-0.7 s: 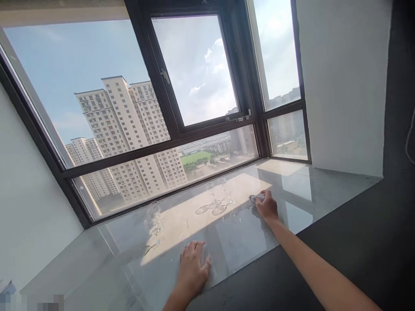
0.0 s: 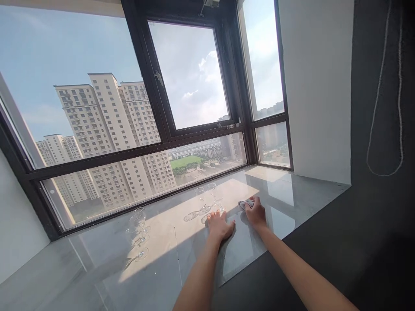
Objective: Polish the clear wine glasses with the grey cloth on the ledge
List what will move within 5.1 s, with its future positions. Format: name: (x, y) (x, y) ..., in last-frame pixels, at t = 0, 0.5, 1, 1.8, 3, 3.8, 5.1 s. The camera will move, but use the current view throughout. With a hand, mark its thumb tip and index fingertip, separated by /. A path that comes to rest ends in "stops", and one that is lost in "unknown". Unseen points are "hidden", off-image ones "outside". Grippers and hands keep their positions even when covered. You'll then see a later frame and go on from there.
clear wine glass: (211, 200) (212, 209) (172, 227) (157, 214) stops
clear wine glass: (200, 193) (200, 193) (200, 193) (200, 193) (154, 226) (153, 228) (149, 227)
clear wine glass: (211, 188) (211, 188) (211, 188) (211, 188) (211, 188) (211, 188) (192, 213)
left hand: (235, 219)/(226, 212) (232, 245)/(222, 226) (195, 250)/(185, 239) (199, 225)/(195, 219) (176, 240)/(167, 233) (179, 239)/(169, 232) (203, 247)/(201, 233)
right hand: (247, 201)/(250, 198) (248, 201)/(250, 197) (247, 201)/(251, 197) (247, 201)/(251, 196) (248, 203)/(254, 197) (247, 202)/(252, 197) (245, 213)/(244, 203)

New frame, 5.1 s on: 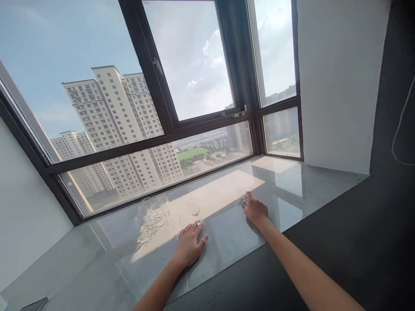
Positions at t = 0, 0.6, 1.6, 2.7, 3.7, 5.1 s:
grey cloth: (244, 201) (243, 204) (251, 196) (197, 214) (201, 204) (203, 204)
clear wine glass: (193, 206) (160, 222) (161, 225) (189, 208) (194, 211) (198, 209)
left hand: (205, 238)/(203, 225) (179, 241)/(172, 232) (183, 253)/(177, 262) (185, 216)/(188, 218) (185, 221)/(188, 224) (193, 217)/(195, 218)
right hand: (247, 206)/(246, 196) (250, 207)/(244, 195) (250, 198)/(255, 191) (206, 217)/(198, 208) (202, 204)/(204, 196) (204, 204)/(206, 197)

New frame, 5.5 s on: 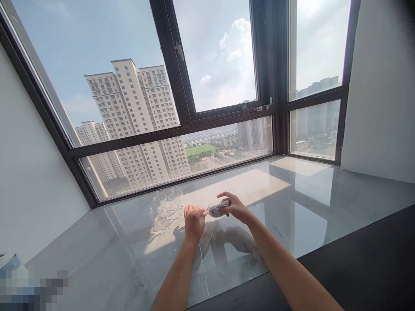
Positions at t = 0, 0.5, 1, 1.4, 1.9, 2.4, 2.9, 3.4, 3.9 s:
grey cloth: (219, 208) (229, 192) (217, 208) (216, 214) (240, 192) (237, 193) (235, 193) (234, 194) (232, 195)
clear wine glass: (213, 210) (215, 200) (195, 195) (190, 197) (204, 197) (217, 180) stops
left hand: (204, 213)/(209, 212) (213, 209)/(215, 216) (208, 204)/(210, 205) (204, 203)/(201, 204) (214, 208)/(211, 208) (222, 193)/(221, 193) (213, 200)/(216, 202) (188, 208)/(176, 204) (184, 211)/(172, 204)
right hand: (222, 211)/(219, 199) (230, 192)/(236, 188) (217, 208)/(219, 198) (218, 213)/(215, 203) (238, 189)/(247, 188) (237, 193)/(243, 189) (235, 192)/(240, 188) stops

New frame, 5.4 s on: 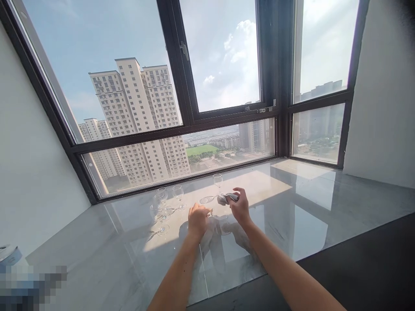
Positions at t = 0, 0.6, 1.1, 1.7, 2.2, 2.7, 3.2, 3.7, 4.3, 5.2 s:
grey cloth: (227, 199) (224, 202) (220, 208) (231, 196) (217, 210) (228, 196) (238, 194) (234, 194) (229, 197) (216, 208)
clear wine glass: (157, 212) (157, 212) (157, 212) (157, 212) (157, 212) (157, 212) (157, 212) (157, 212) (157, 212) (191, 208)
clear wine glass: (206, 207) (207, 204) (215, 209) (216, 201) (193, 195) (192, 197) (219, 189) (220, 185) stops
left hand: (206, 215)/(213, 215) (193, 211)/(201, 207) (207, 214)/(209, 218) (213, 208)/(215, 213) (210, 200)/(214, 197) (211, 201)/(215, 201) (223, 202)/(223, 200) (223, 198)/(221, 195) (173, 212)/(160, 204) (194, 215)/(189, 203)
right hand: (227, 197)/(233, 191) (224, 200)/(229, 194) (221, 207)/(223, 197) (233, 193)/(237, 192) (217, 210)/(217, 200) (231, 193)/(235, 193) (242, 190)/(247, 194) (238, 190)/(244, 192) (228, 195)/(236, 191) (217, 211)/(219, 200)

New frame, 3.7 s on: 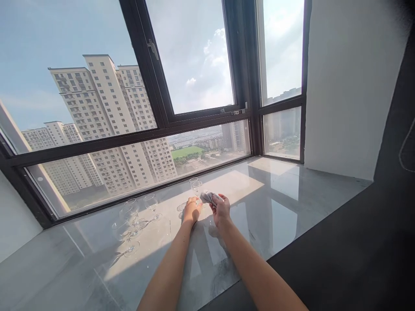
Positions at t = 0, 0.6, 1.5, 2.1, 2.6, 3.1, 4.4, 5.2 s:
grey cloth: (209, 199) (204, 203) (190, 216) (187, 216) (187, 218) (183, 224) (184, 224) (188, 215)
clear wine glass: (123, 231) (123, 231) (164, 220) (182, 227) (176, 218) (179, 227) (181, 225) (180, 220)
left hand: (200, 204)/(199, 200) (139, 229)/(123, 222) (167, 227)/(162, 214) (173, 237)/(179, 236) (165, 227)/(168, 233) (165, 233)/(169, 234) (171, 232)/(176, 229) (172, 229)/(175, 232)
right hand: (212, 194)/(220, 195) (202, 201)/(211, 195) (190, 221)/(193, 207) (189, 217)/(190, 208) (187, 220)/(190, 207) (184, 226)/(184, 212) (186, 227)/(187, 214) (190, 212)/(194, 204)

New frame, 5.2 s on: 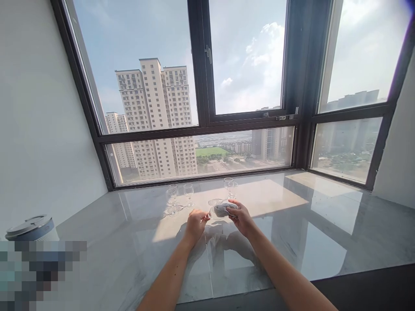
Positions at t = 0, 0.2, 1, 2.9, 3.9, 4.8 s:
grey cloth: (224, 209) (233, 202) (218, 215) (240, 196) (218, 221) (217, 216)
clear wine glass: (216, 211) (214, 207) (192, 207) hidden (236, 196) (236, 196)
clear wine glass: (172, 194) (172, 194) (172, 194) (172, 194) (172, 195) (196, 202)
left hand: (207, 217)/(210, 221) (206, 212)/(206, 220) (203, 206)/(201, 209) unknown
right hand: (228, 207)/(230, 201) (235, 202)/(238, 199) (219, 216)/(220, 207) (245, 197)/(247, 191) (225, 224)/(218, 210) (225, 224)/(219, 204)

